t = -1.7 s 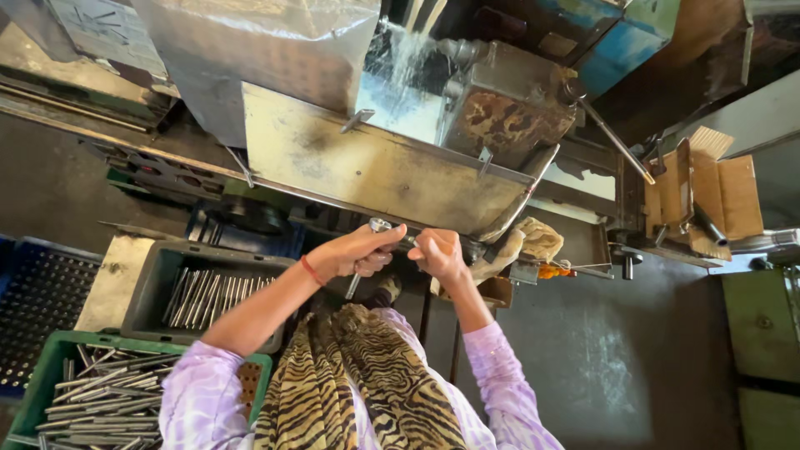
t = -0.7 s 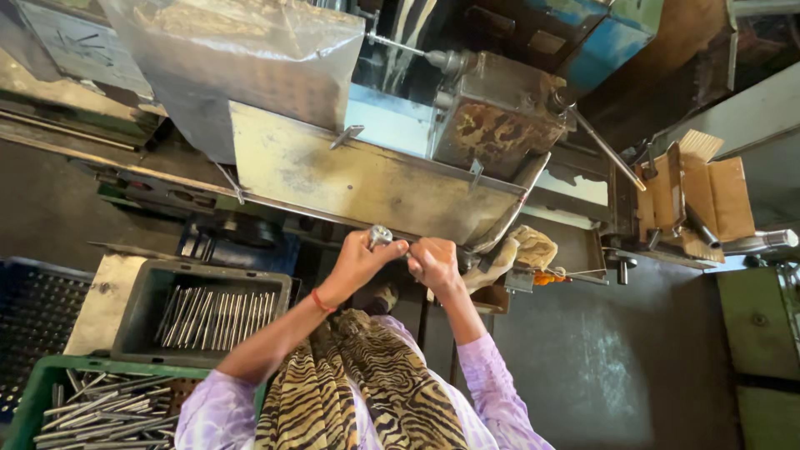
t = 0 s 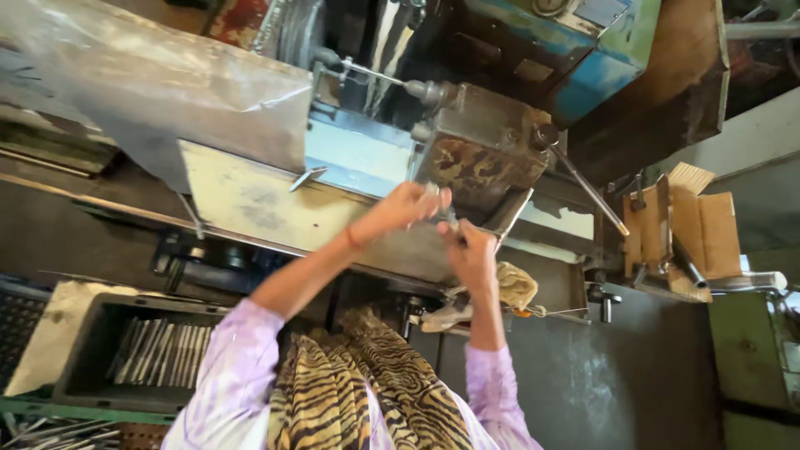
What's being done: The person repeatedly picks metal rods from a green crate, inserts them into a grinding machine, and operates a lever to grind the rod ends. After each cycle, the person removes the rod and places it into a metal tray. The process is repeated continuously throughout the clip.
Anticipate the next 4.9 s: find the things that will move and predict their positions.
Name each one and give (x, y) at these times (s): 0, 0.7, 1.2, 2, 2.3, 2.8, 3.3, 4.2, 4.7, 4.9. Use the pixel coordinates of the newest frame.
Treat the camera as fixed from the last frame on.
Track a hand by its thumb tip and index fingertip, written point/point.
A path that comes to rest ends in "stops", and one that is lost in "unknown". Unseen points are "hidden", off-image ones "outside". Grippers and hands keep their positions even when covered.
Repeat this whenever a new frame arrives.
steel rod: (359, 186) (378, 109) (362, 82) (382, 75) (382, 75) (382, 75) hidden hidden hidden hidden
steel rod: (375, 74) (379, 74) (375, 76) (378, 61) (338, 161) (206, 276) (252, 299) (312, 335) (389, 352) (426, 396)
small metal ring clamp: (432, 194) (363, 83) (333, 71) (339, 63) (342, 59) hidden hidden hidden hidden hidden
small metal ring clamp: (346, 64) (354, 58) (352, 60) (354, 19) (338, 156) (202, 276) (210, 309) (299, 338) (351, 354) (374, 366)
small metal snap gauge: (448, 212) (448, 212) (448, 212) (448, 212) (448, 212) (448, 212) (399, 221) (337, 321) (423, 376) (449, 394)
left hand: (446, 196)/(425, 218) (373, 62)/(366, 60) (365, 62)/(347, 60) (376, 34)/(371, 42) (363, 158)/(360, 172) (226, 260)/(223, 279) (204, 272)/(213, 262) (315, 316)/(321, 308) (355, 308)/(354, 311) (407, 350)/(406, 348)
right hand: (444, 227)/(458, 243) (614, 204)/(610, 224) (624, 199)/(617, 217) (559, 312)/(541, 315) (495, 322)/(486, 325) (438, 248)/(452, 257) (399, 213)/(399, 219) (330, 313)/(328, 325) (424, 368)/(418, 373) (453, 378)/(451, 392)

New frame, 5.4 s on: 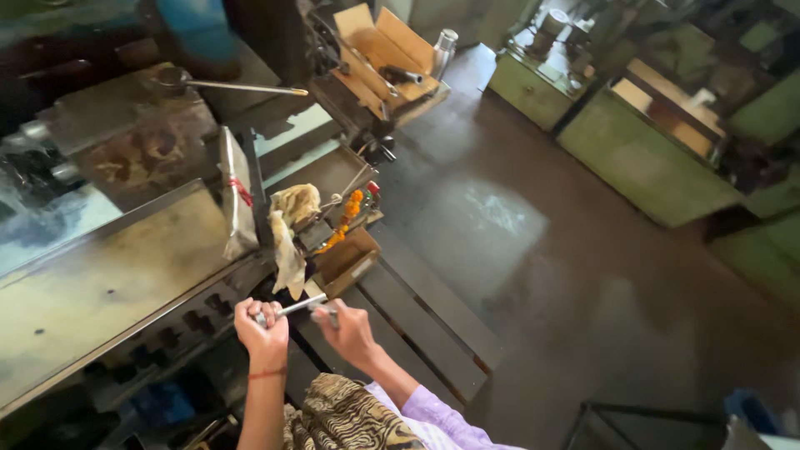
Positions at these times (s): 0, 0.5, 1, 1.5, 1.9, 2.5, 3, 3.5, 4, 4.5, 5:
steel rod: (294, 307) (260, 342) (208, 365) (119, 413) (75, 430) outside (91, 416) (64, 361) (95, 405) (111, 447) (88, 386)
small metal ring clamp: (260, 319) (206, 356) (142, 399) outside (76, 416) outside (65, 364) (63, 355) (94, 399) (87, 389) (60, 355)
small metal snap gauge: (324, 309) (280, 335) (238, 336) (196, 227) (172, 198) (132, 199) stops
left hand: (249, 294)/(249, 312) (236, 335)/(230, 340) (157, 374)/(161, 374) (57, 432)/(79, 427) (99, 412)/(61, 424) (11, 412)/(12, 415) (76, 349)/(85, 356) (84, 339)/(85, 344) (115, 377)/(112, 385) (100, 376)/(103, 379) (76, 333)/(78, 339)
right hand: (318, 311)/(322, 312) (272, 323)/(282, 336) (226, 330)/(244, 333) (188, 218)/(205, 225) (152, 193)/(177, 191) (116, 328)/(110, 337) (116, 350)/(109, 339) (121, 329)/(122, 322) (155, 365)/(156, 361) (148, 380)/(174, 376) (139, 347)/(153, 341)

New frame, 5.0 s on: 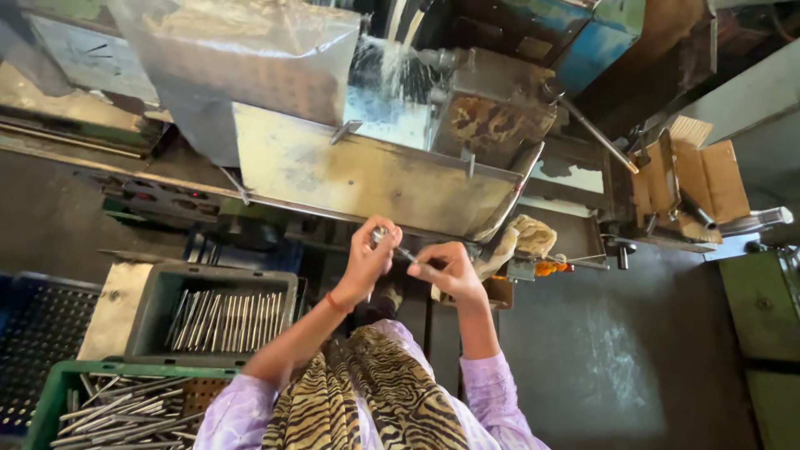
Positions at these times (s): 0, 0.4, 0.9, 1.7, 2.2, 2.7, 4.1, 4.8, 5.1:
steel rod: hidden hidden hidden hidden (395, 66) (412, 51) (385, 58) (406, 148) (380, 195)
steel rod: (374, 269) (410, 160) (406, 85) (398, 87) (403, 84) (405, 54) (395, 49) (395, 41) (395, 41)
small metal ring clamp: hidden hidden hidden (367, 41) (373, 49) (394, 32) (361, 45) (399, 119) (354, 189)
small metal ring clamp: (379, 235) (417, 121) hidden hidden hidden (381, 34) (367, 40) (369, 33) (369, 33)
left hand: (398, 231)/(394, 235) (427, 104)/(415, 117) (400, 26)/(385, 34) (391, 37)/(386, 43) (398, 44)/(385, 41) (412, 34)/(392, 27) (382, 30)/(365, 35) (391, 115)/(401, 121) (354, 171)/(354, 159)
right hand: (411, 270)/(416, 271) (533, 171)/(533, 172) (624, 143)/(629, 156) (627, 145)/(622, 165) (626, 149)/(621, 168) (631, 146)/(624, 164) (636, 168)/(627, 186) (551, 233)/(547, 237) (454, 147)/(468, 158)

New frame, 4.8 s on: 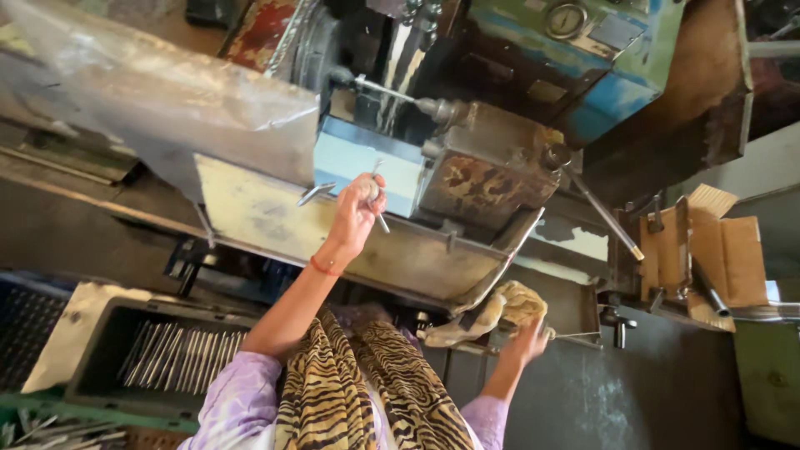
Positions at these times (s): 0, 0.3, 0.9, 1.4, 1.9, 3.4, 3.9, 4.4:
steel rod: (379, 217) (348, 262) (313, 324) (341, 341) (378, 370) (365, 377) (339, 351) (326, 358)
small metal ring clamp: (372, 188) (319, 253) (283, 328) (318, 321) hidden hidden (316, 349) (299, 324)
small metal snap gauge: (450, 235) (446, 224) (327, 349) (354, 365) (401, 367) (381, 374) (351, 361) (464, 236)
left hand: (365, 181)/(378, 186) (321, 234)/(325, 219) (280, 290)/(273, 293) (333, 318)/(324, 317) (354, 337)/(353, 332) (354, 335)/(342, 338) (324, 309)/(311, 319) (319, 316)/(311, 334)
right hand: (540, 310)/(535, 313) (439, 212)/(454, 223) (341, 331)/(344, 334) (362, 337)/(364, 344) (404, 342)/(409, 350) (375, 354)/(383, 359) (359, 345)/(359, 352) (454, 226)/(466, 229)

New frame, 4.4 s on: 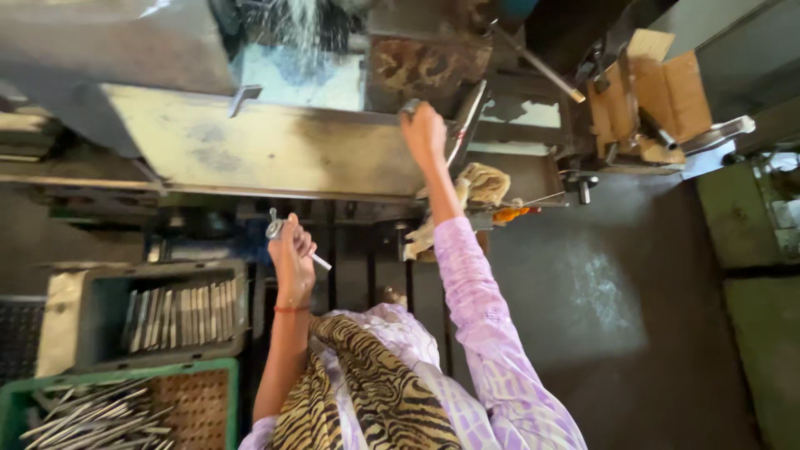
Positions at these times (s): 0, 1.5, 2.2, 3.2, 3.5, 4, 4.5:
steel rod: (310, 254) (355, 279) (360, 268) (281, 227) (220, 260) (177, 268) hidden
small metal ring clamp: (274, 228) (368, 249) (375, 242) (280, 226) (219, 259) (162, 256) (296, 222)
left hand: (291, 217)/(289, 236) (382, 242)/(364, 251) (391, 235)/(372, 243) (294, 209)/(297, 226) (231, 241)/(231, 261) (183, 243)/(193, 259) (185, 308)/(191, 310)
right hand: (400, 107)/(413, 109) (476, 200)/(471, 207) (485, 202)/(478, 210) (319, 208)/(317, 225) (259, 225)/(259, 239) (183, 241)/(184, 236) (318, 226)/(322, 220)

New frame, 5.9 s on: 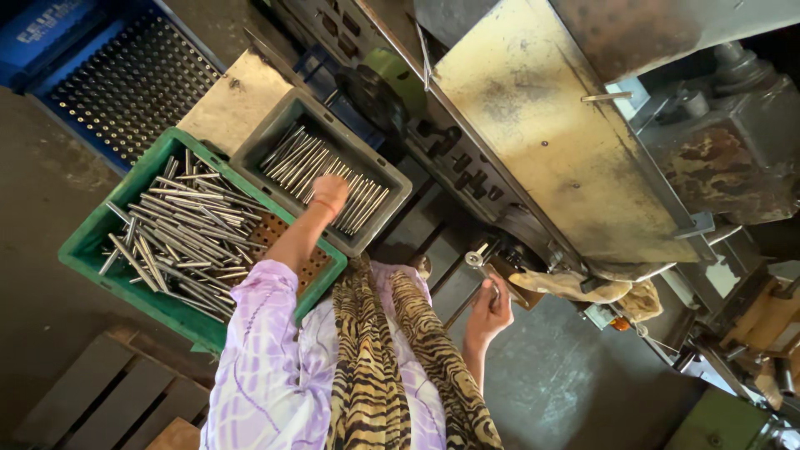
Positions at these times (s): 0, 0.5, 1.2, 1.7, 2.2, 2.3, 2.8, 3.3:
small metal ring clamp: (474, 259) (474, 273) (467, 261) (472, 272) (464, 262) (462, 259) (456, 279) (455, 258)
left hand: (347, 181)/(345, 186) (374, 191)/(376, 185) (363, 198)/(349, 204) (364, 178)/(366, 171) (345, 201)/(349, 191) (348, 202)/(350, 203) (371, 180)/(370, 179) (388, 194)/(385, 189)
right hand: (488, 281)/(490, 275) (486, 296)/(490, 291) (479, 281)/(485, 276) (483, 293)/(488, 288) (476, 281)/(481, 276) (473, 279)/(479, 274) (468, 301)/(471, 296) (465, 281)/(471, 276)

